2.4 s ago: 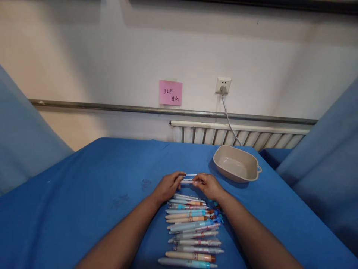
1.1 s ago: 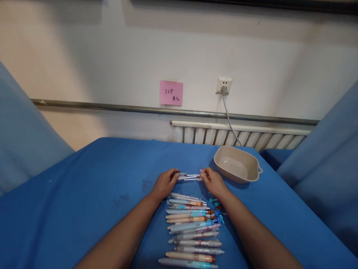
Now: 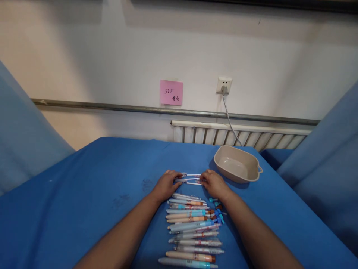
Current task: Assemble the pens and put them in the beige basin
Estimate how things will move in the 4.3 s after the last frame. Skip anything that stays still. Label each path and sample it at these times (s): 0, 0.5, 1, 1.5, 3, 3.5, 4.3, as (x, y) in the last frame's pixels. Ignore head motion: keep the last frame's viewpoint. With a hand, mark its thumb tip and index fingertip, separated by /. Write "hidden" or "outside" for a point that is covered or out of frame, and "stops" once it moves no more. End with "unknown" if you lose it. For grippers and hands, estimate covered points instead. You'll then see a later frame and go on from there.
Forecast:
white pen: (186, 196) (183, 196) (188, 187) (189, 185) (190, 182) (183, 180) (179, 180)
left hand: (182, 183)/(183, 178) (182, 184)/(182, 184) (184, 189)/(185, 185) (185, 183)/(187, 186) (184, 181)/(187, 177) (177, 174)/(180, 175) (176, 175)/(177, 171)
right hand: (201, 182)/(200, 181) (192, 196)/(189, 193) (197, 190)/(193, 189) (195, 187)/(192, 188) (195, 184)/(192, 183) (200, 181)/(198, 180) (202, 187)/(204, 187)

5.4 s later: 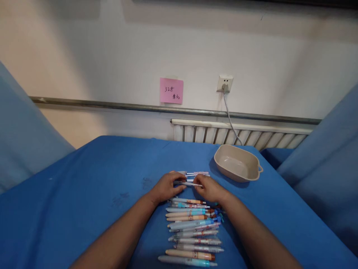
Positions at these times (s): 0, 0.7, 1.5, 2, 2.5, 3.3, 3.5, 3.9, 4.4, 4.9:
blue and orange pen: (188, 201) (188, 201) (188, 201) (188, 201) (188, 201) (188, 201) (188, 201) (188, 201) (185, 201) (186, 194)
left hand: (185, 185)/(187, 180) (186, 181)/(187, 172) (184, 179)/(188, 175) (185, 181)/(187, 171) (175, 172)/(179, 170) (179, 178)/(182, 173) (184, 189)/(187, 182) (182, 184)/(186, 180) (176, 197)/(180, 191) (181, 198)/(185, 192)
right hand: (197, 188)/(194, 186) (194, 183)/(194, 183) (193, 183)/(192, 183) (194, 183)/(193, 183) (201, 179)/(200, 178) (200, 190)/(202, 189) (198, 188)/(199, 184) (199, 187)/(199, 183) (194, 202)/(191, 198) (195, 195)/(193, 195)

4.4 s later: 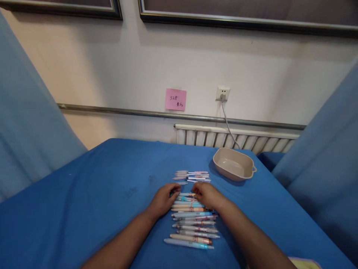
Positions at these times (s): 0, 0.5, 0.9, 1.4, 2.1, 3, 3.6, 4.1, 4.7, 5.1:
blue and orange pen: (187, 194) (188, 188) (187, 185) (187, 186) (185, 182) (184, 186) hidden hidden hidden hidden
slim white patterned pen: (188, 199) (188, 199) (188, 199) (188, 199) (188, 199) (188, 199) (189, 195) (191, 188) (189, 186) (189, 185)
left hand: (179, 190)/(182, 186) (184, 191)/(187, 187) (184, 187)/(185, 180) (183, 186)/(183, 182) (177, 180)/(178, 180) (184, 182)/(185, 184) (183, 184)/(186, 184) (185, 188)/(187, 188) (185, 186)/(187, 180) (185, 187)/(187, 177)
right hand: (195, 196)/(193, 192) (196, 189)/(194, 190) (193, 187)/(190, 189) (192, 187)/(190, 190) (203, 184)/(201, 185) (200, 185)/(197, 184) (198, 194)/(196, 192) (198, 189)/(195, 190) (195, 188)/(193, 189) (195, 188)/(193, 188)

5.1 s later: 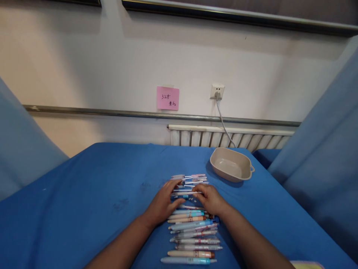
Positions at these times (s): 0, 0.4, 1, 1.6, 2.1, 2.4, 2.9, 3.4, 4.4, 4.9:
slim white patterned pen: (186, 194) (188, 194) (188, 191) (178, 194) hidden hidden hidden hidden hidden hidden
slim pale blue pen: (189, 207) (189, 207) (189, 207) (189, 207) (188, 207) (190, 200) (188, 196) (190, 196) (181, 194) hidden
light blue and turquoise pen: (187, 212) (187, 212) (187, 212) (187, 212) (187, 212) (187, 212) (187, 212) (187, 212) (187, 212) (193, 204)
left hand: (182, 197)/(184, 184) (182, 198)/(185, 188) (180, 193)/(183, 190) (178, 195)/(179, 191) (181, 197)/(182, 196) (183, 204)/(185, 200) (184, 198)/(186, 192) (180, 193)/(183, 186) (180, 195)/(182, 193) (184, 202)/(185, 200)
right hand: (193, 196)/(191, 196) (193, 195)/(191, 196) (200, 186)/(200, 186) (205, 198)/(205, 194) (197, 205)/(195, 200) (197, 202)/(193, 201) (195, 198)/(192, 198) (195, 197)/(193, 197) (204, 193)/(202, 189) (195, 207)/(194, 203)

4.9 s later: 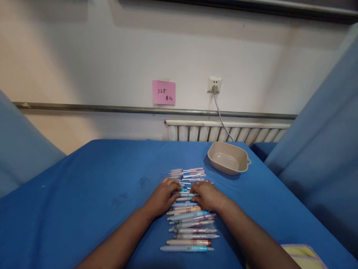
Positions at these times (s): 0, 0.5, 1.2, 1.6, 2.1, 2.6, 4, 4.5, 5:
left hand: (181, 194)/(183, 193) (182, 191)/(184, 185) (181, 191)/(184, 183) (182, 192)/(184, 180) (179, 188)/(184, 184) (181, 191)/(183, 187) (182, 191)/(183, 192) (180, 189)/(182, 185) (181, 190)/(184, 191)
right hand: (193, 199)/(191, 195) (193, 191)/(191, 192) (190, 193)/(187, 193) (190, 193)/(188, 193) (192, 190)/(190, 190) (195, 191)/(192, 191) (190, 196)/(188, 198) stops

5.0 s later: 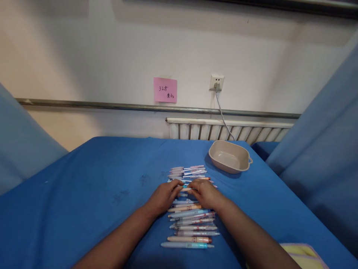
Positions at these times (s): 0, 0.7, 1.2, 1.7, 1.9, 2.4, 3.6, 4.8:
peach pen: (186, 190) (184, 188) (179, 186) (179, 186) (179, 186) hidden hidden hidden
slim lavender pen: (186, 203) (186, 203) (186, 203) (186, 203) (186, 203) (184, 201) (185, 189) (177, 187)
left hand: (181, 187)/(184, 188) (176, 184)/(178, 180) (174, 182)/(177, 178) (167, 174)/(167, 171) (176, 182)/(176, 178) (180, 187)/(182, 186) (175, 182)/(178, 181) (169, 178)/(172, 174)
right hand: (189, 192)/(186, 192) (197, 189)/(196, 188) (203, 183)/(199, 183) (196, 192)/(195, 191) (195, 191)/(193, 187) (193, 205)/(190, 200) (195, 189)/(193, 190) (206, 190)/(206, 192)

